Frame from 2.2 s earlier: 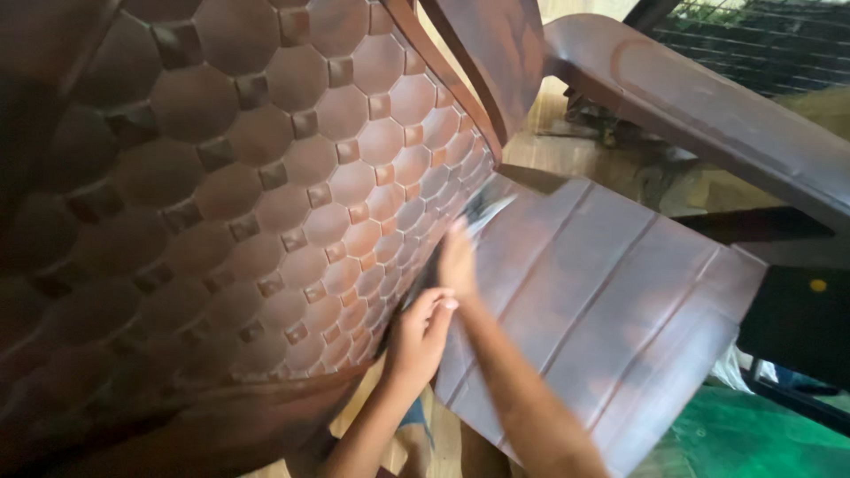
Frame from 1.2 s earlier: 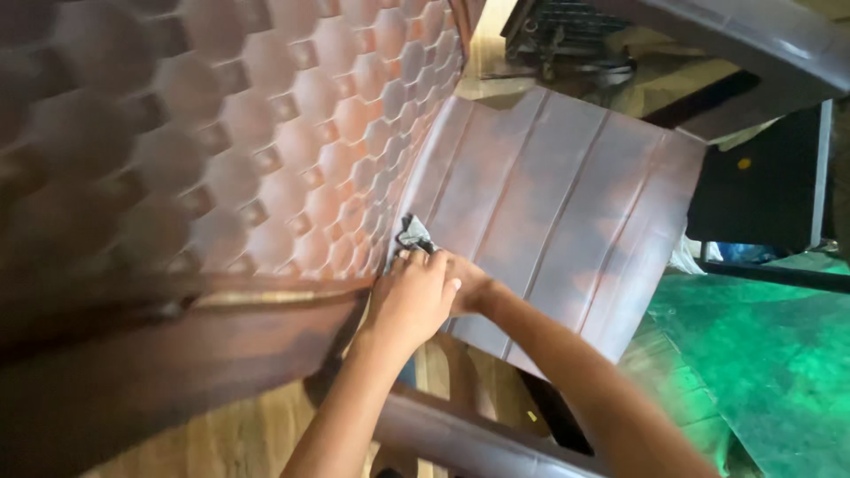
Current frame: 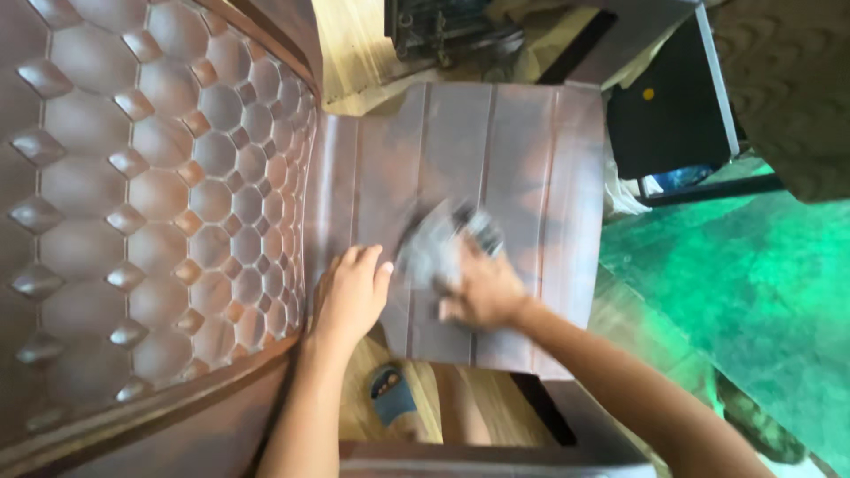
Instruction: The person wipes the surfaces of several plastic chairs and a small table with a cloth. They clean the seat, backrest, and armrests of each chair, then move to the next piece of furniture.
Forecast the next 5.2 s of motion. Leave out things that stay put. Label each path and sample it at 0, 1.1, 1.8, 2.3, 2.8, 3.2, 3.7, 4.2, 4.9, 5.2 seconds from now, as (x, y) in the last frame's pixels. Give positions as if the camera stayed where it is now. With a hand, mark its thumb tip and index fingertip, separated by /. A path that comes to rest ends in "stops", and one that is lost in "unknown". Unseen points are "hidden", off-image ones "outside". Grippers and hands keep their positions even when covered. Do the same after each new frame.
grey checked cloth: (445, 246) (550, 362) (513, 356) (502, 318) (428, 287) (415, 279) (537, 313) (385, 292) (434, 309) (592, 363)
left hand: (387, 263)/(377, 245) (390, 265)/(393, 251) (371, 315)/(378, 306) (340, 313)/(346, 302) (354, 301)/(359, 291) (354, 302)/(359, 292) (332, 316)/(336, 307) (346, 327)/(349, 315) (341, 322)/(343, 310) (363, 305)/(366, 293)
right hand: (456, 314)/(450, 288) (572, 369)/(568, 351) (416, 360)/(454, 346) (431, 366)/(473, 307) (417, 362)/(418, 340) (392, 343)/(409, 329) (497, 333)/(518, 337) (372, 364)/(376, 349) (446, 373)/(446, 367) (596, 393)/(587, 386)

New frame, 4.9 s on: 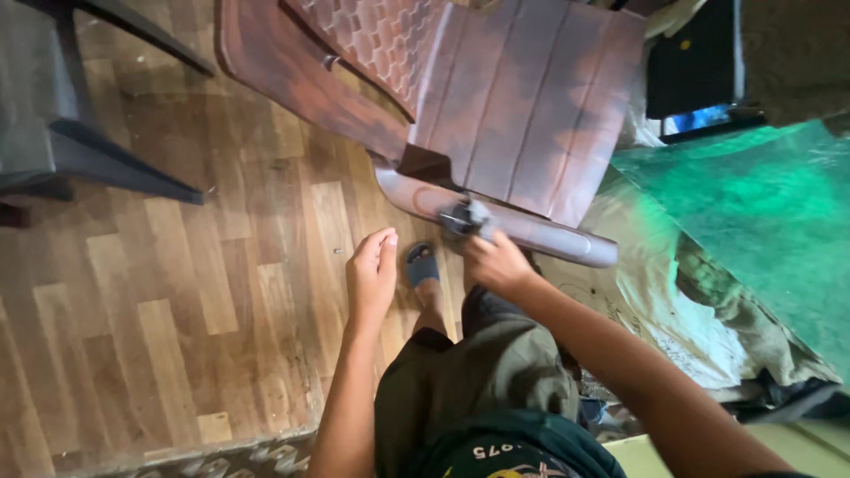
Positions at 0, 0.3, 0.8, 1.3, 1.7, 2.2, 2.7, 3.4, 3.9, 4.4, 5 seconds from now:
brown plastic armchair: (452, 86) (452, 86) (452, 86) (452, 86) (452, 86) (452, 86) (452, 86) (452, 86) (452, 86) (580, 55) (613, 94)
grey checked cloth: (465, 222) (612, 245) (561, 132) outside outside outside outside (771, 135) (697, 215) (649, 253) (653, 217)
left hand: (393, 239)/(391, 230) (408, 223)/(407, 214) (471, 188)/(468, 178) outside outside outside outside (516, 13)/outside (542, 164)/(544, 159) (514, 160)/(522, 170) (502, 152)/(494, 164)
right hand: (484, 274)/(484, 270) (617, 269)/(609, 265) (593, 137)/(587, 121) (494, 20)/outside (525, 5)/outside (502, 5)/outside (642, 44)/outside (772, 147)/(788, 135) (721, 241)/(733, 207) (664, 257)/(667, 246) (633, 237)/(659, 190)

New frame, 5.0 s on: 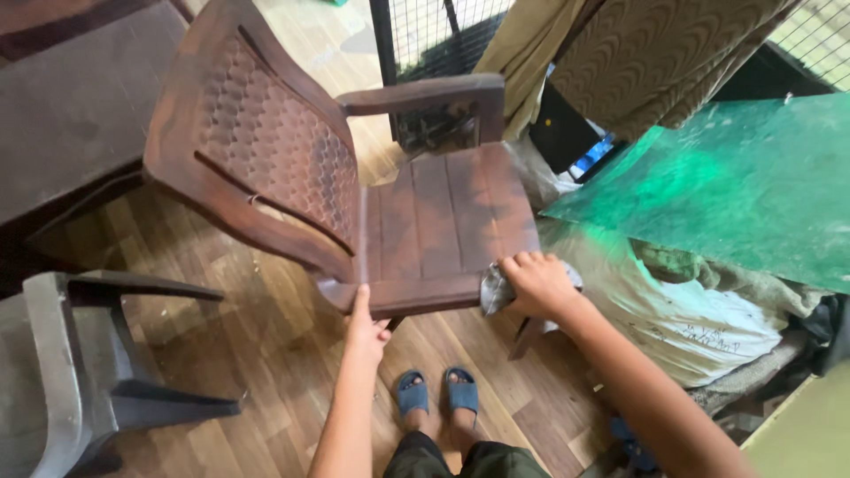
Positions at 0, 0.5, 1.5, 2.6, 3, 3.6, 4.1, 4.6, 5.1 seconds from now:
brown plastic armchair: (385, 219) (418, 201) (428, 274) (395, 310) (427, 363) (466, 368) (472, 314) (472, 314) (455, 277)
grey checked cloth: (511, 284) (503, 326) (489, 368) (471, 410) (522, 456) (562, 416) (527, 323) (463, 273) (418, 265)
left hand: (363, 286)/(369, 296) (365, 259)/(369, 273) (391, 231)/(390, 225) (400, 245)/(400, 247) (456, 299)/(443, 299) (491, 310)/(486, 308) (432, 291)/(430, 285) (382, 295)/(380, 298) (319, 295)/(305, 296)
right hand: (506, 310)/(502, 259) (493, 354)/(503, 301) (475, 391)/(506, 350) (479, 417)/(498, 400) outside/(552, 456) (567, 438)/(583, 413) (488, 303)/(521, 291) (429, 284)/(428, 263) (433, 266)/(440, 253)

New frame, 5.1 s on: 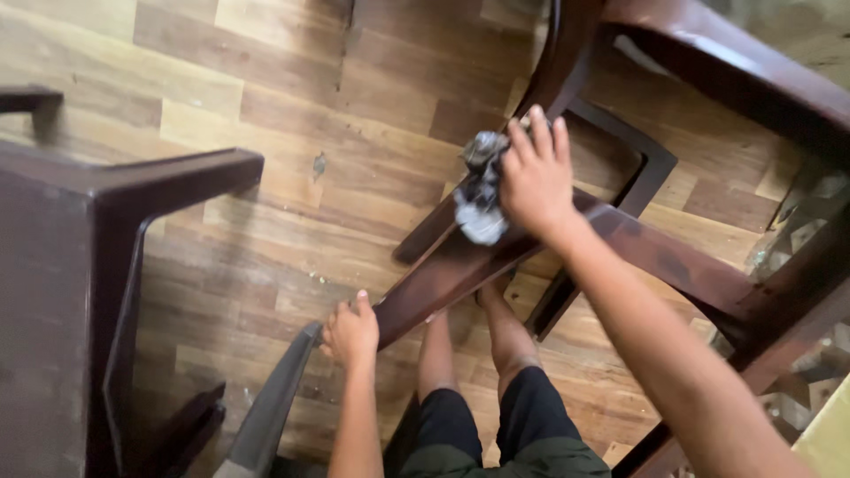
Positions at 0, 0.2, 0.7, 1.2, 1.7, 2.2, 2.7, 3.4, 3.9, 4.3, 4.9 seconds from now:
brown plastic armchair: (624, 212) (598, 210) (553, 262) (553, 262) (553, 262) (553, 262) (553, 262) (589, 255) (587, 237) (583, 256) (579, 247)
grey checked cloth: (485, 189) (414, 253) (432, 265) (418, 277) (524, 232) (406, 269) (586, 237) (544, 194) (456, 270) (539, 220) (528, 260)
left hand: (363, 292)/(347, 298) (341, 287)/(345, 288) (326, 270)/(342, 261) (378, 259)/(375, 253) (343, 247)/(373, 244) (332, 241)/(375, 240) (349, 251)/(353, 248) (409, 262)/(395, 247) (404, 258)/(392, 247) (477, 214)/(436, 188) (482, 218)/(431, 199)
right hand: (510, 178)/(512, 153) (418, 254)/(418, 224) (413, 307)/(405, 294) (368, 324)/(375, 289) (439, 241)/(486, 215) (376, 291)/(373, 274) (522, 240)/(545, 237) (484, 224)/(520, 192) (485, 280)/(472, 264) (491, 261)/(514, 227) (547, 302)/(539, 273)

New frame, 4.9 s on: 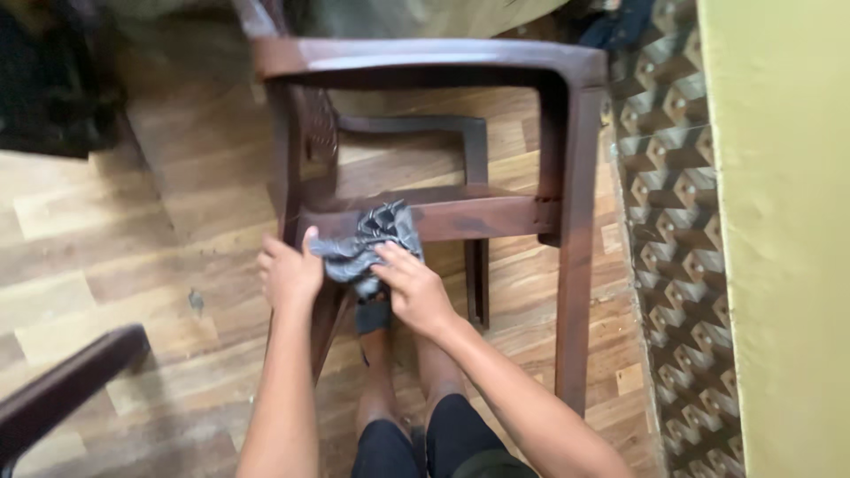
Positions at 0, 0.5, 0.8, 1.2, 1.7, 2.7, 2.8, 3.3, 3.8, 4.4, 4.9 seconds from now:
brown plastic armchair: (392, 212) (517, 179) (517, 179) (517, 179) (517, 179) (517, 179) (517, 179) (517, 179) (517, 179) (498, 81) (646, 4)
grey checked cloth: (368, 246) (615, 115) (625, 98) (625, 286) (571, 256) (589, 434) (629, 393) (572, 155) (581, 57) (573, 129) (517, 206)
left hand: (316, 229)/(260, 235) (554, 153)/(541, 95) (572, 137)/(555, 84) (561, 126)/(532, 72) (569, 197)/(558, 142) (580, 211)/(578, 151) (581, 208)/(579, 149) (594, 168)/(578, 131) (614, 143)/(594, 97) (385, 182)/(364, 193) (469, 148)/(459, 158)
right hand: (406, 273)/(383, 252) (576, 193)/(588, 160) (590, 158)/(611, 121) (599, 314)/(630, 277) (544, 292)/(570, 266) (595, 411)/(592, 406) (627, 388)/(623, 377) (573, 152)/(554, 165) (571, 52)/(553, 63) (590, 147)/(578, 114) (479, 244)/(540, 176)

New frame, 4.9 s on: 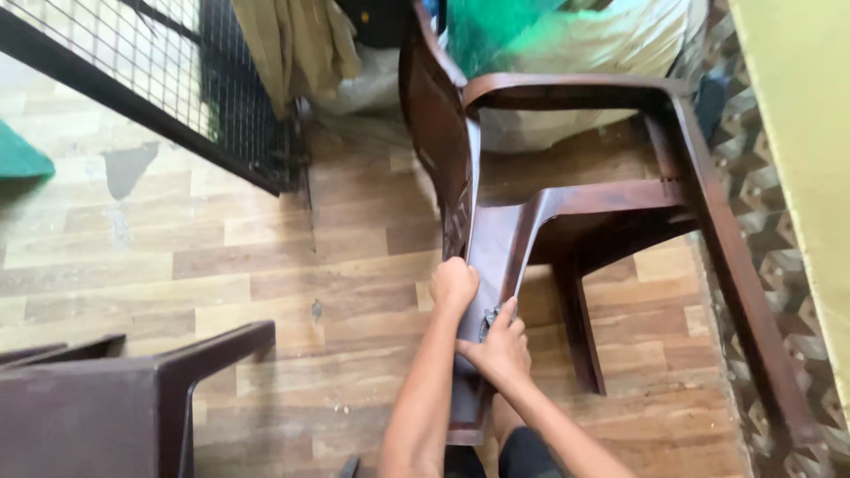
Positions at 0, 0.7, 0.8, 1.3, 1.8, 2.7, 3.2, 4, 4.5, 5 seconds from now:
brown plastic armchair: (545, 206) (457, 220) (448, 209) (471, 222) (432, 217) (428, 186) (413, 133) (409, 166) (399, 219) (401, 221)
grey checked cloth: (490, 320) (540, 303) (551, 302) (492, 306) (445, 310) (342, 297) (346, 312) (358, 278) (350, 251) (369, 245)
left hand: (468, 264)/(462, 269) (520, 236)/(517, 237) (544, 238)/(530, 237) (411, 374)/(378, 353) (393, 356)/(364, 345) (326, 320)/(347, 321) (308, 299)/(349, 288) (319, 290)/(331, 288) (297, 266)/(309, 270) (322, 261)/(296, 281)
right hand: (451, 344)/(516, 298) (519, 305)/(513, 287) (536, 307)/(527, 291) (613, 325)/(606, 325) (467, 297)/(455, 283) (346, 361)/(324, 328) (347, 350)/(343, 310) (338, 276)/(344, 273) (359, 256)/(345, 244) (395, 251)/(377, 233)

